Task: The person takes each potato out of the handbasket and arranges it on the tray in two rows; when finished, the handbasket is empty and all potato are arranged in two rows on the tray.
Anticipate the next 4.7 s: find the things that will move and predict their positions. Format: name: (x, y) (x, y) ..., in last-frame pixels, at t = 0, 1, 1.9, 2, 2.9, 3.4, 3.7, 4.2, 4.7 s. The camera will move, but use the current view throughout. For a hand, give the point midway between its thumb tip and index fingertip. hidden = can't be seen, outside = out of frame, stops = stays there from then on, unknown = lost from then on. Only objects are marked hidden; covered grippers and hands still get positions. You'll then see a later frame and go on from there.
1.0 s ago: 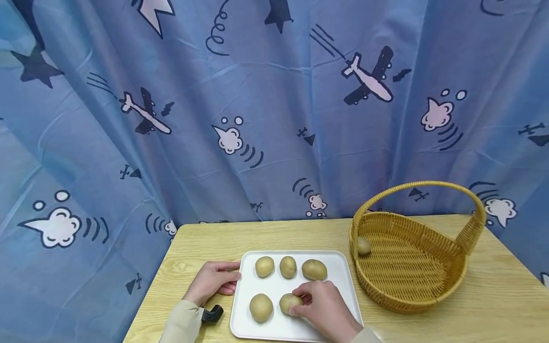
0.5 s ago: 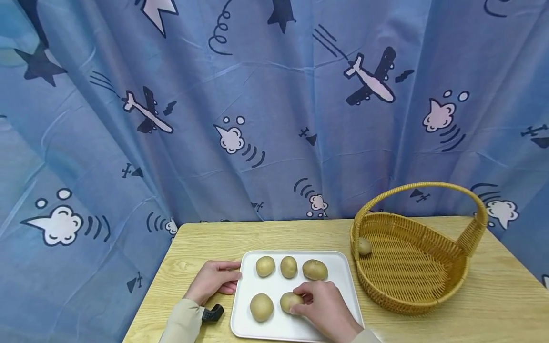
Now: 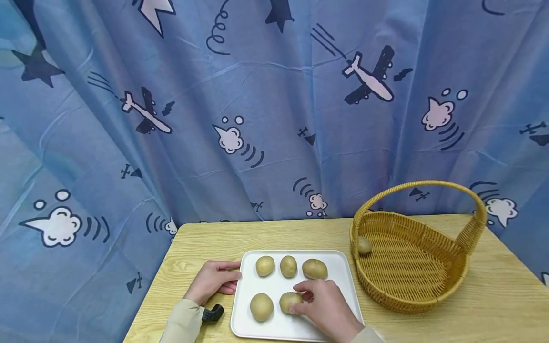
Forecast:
small yellow potato: (363, 245) (363, 245) (363, 244) (363, 245) (375, 247) (359, 274) (334, 285) (322, 294) (322, 297)
right hand: (300, 300) (381, 234) (371, 243) (371, 243) (383, 246) (367, 272) (342, 284) (331, 293) (329, 296)

